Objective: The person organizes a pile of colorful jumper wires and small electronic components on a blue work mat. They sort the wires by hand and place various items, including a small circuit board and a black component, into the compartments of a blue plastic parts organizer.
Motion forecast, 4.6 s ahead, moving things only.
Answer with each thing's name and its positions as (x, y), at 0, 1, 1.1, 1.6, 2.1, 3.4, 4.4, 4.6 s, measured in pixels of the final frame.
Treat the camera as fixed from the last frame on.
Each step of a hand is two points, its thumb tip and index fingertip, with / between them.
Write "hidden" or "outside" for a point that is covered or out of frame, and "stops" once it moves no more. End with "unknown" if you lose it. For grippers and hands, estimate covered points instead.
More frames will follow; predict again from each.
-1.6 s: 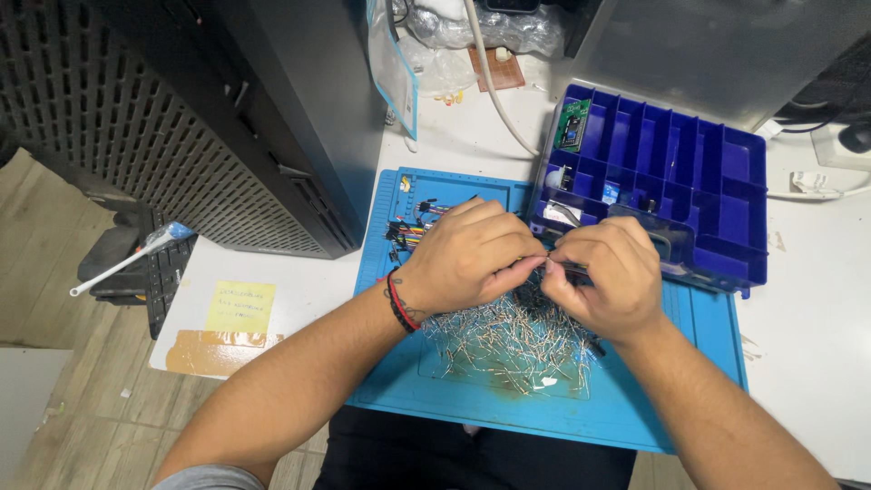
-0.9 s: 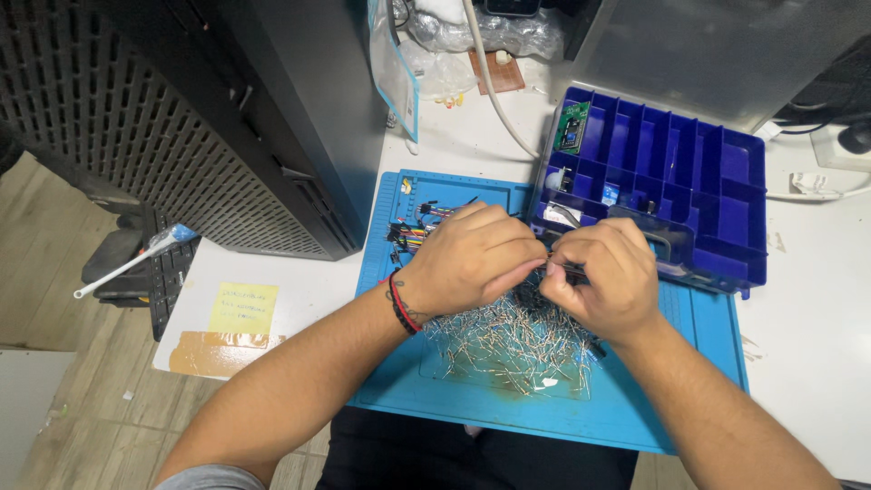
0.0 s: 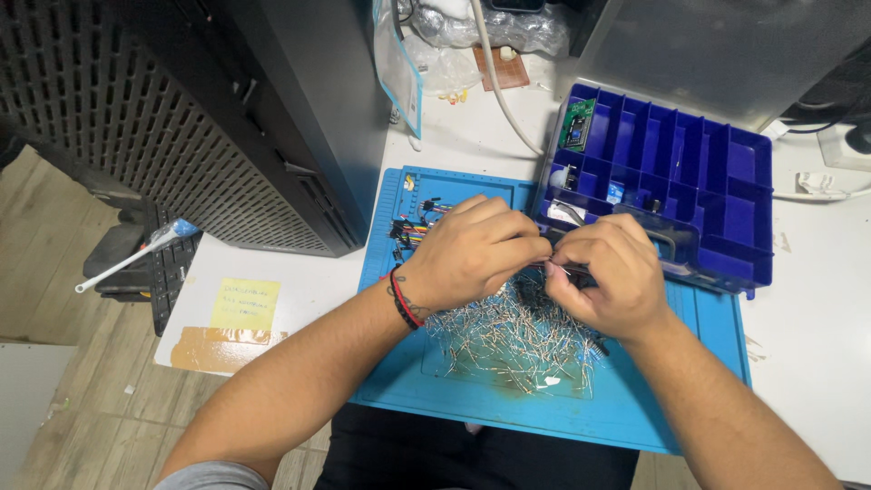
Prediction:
small resistor with wire leads: (550, 261) (550, 246) stops
right hand: (547, 258)/(556, 262) (565, 241)/(568, 245) (563, 240)/(567, 245) (552, 248)/(556, 245) (556, 243)/(557, 243) (553, 247)/(562, 243) (551, 248)/(557, 251) (552, 250)/(555, 249)

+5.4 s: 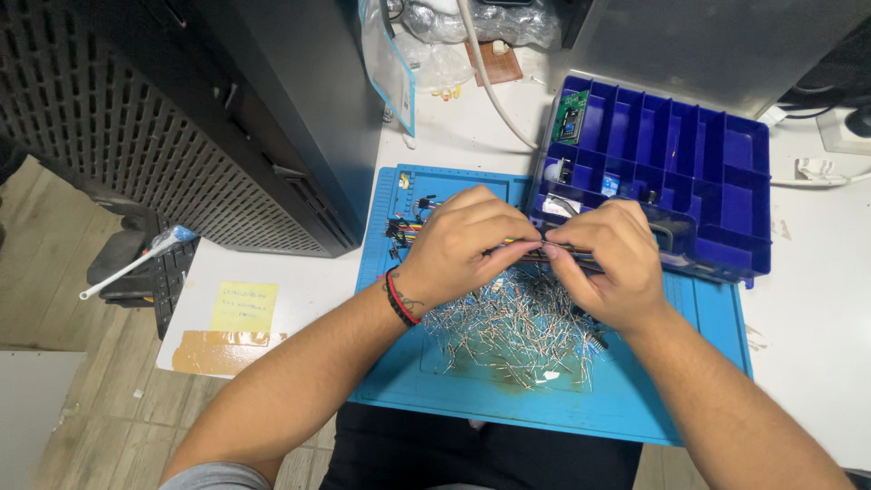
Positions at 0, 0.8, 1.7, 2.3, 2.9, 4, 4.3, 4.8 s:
small resistor with wire leads: (543, 242) (544, 243) (541, 248) (542, 243) (541, 242) (540, 246) (541, 244) (692, 146)
left hand: (535, 241)/(539, 236) (535, 240)/(542, 232) (533, 240)/(540, 238) (533, 240)/(534, 234) (530, 243)/(531, 237) (535, 245)/(540, 240) (534, 240)/(545, 238) (513, 204)/(521, 200)
right hand: (548, 244)/(548, 234) (547, 242)/(549, 236) (543, 250)/(547, 248) (551, 246)/(551, 240) (550, 241)/(549, 238) (521, 262)/(544, 202) (524, 263)/(546, 203) (676, 167)/(719, 97)

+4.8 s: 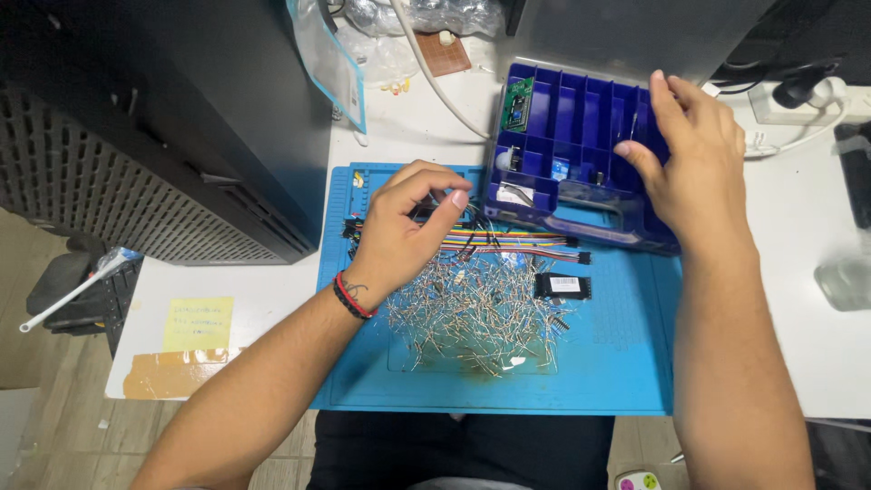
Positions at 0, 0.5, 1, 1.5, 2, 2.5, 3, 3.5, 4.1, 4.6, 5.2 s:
small resistor with wire leads: (634, 127) (618, 137) stops
left hand: (463, 195)/(470, 191) (426, 170)/(429, 152) (422, 174)/(408, 178) (399, 275)/(385, 268) (391, 271)/(388, 268) (380, 269)/(382, 263) (412, 268)/(409, 277) (422, 245)/(413, 255) (396, 225)/(395, 228) (379, 210)/(383, 198) (371, 291)/(357, 281)
right hand: (621, 148)/(654, 77) (539, 205)/(583, 129) (436, 325)/(430, 295) (452, 298)/(452, 285) (453, 291)/(457, 283) (456, 287)/(450, 267) (428, 289)/(423, 280) (449, 271)/(451, 267) (557, 179)/(554, 165) (549, 191)/(534, 178) (529, 210)/(521, 210)

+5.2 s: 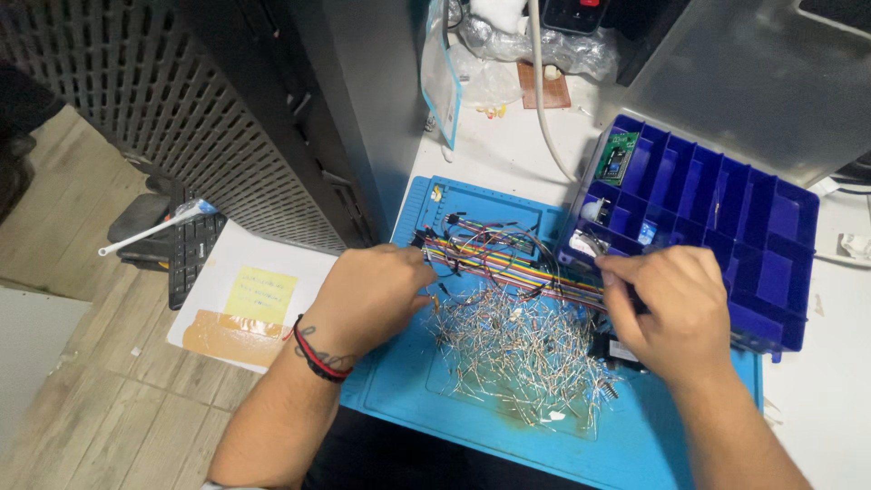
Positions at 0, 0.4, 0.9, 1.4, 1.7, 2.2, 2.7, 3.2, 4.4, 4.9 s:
small resistor with wire leads: hidden hidden hidden hidden hidden hidden (500, 338) (569, 278) (572, 287) (574, 280)
left hand: (426, 305)/(416, 293) (428, 307)/(423, 303) (595, 265)/(592, 260) (603, 254)/(595, 241) (525, 242)/(520, 248) (532, 253)/(504, 254) (542, 273)/(517, 269) (561, 297)/(570, 272) (570, 285)/(577, 282) (564, 280)/(575, 275)
right hand: (612, 270)/(605, 268) (602, 272)/(596, 269) (683, 238)/(677, 228) (686, 235)/(675, 225) (618, 270)/(611, 260) (498, 370)/(505, 333) (499, 346)/(508, 333) (574, 282)/(574, 275) (571, 288)/(577, 280) (576, 281)/(577, 278)

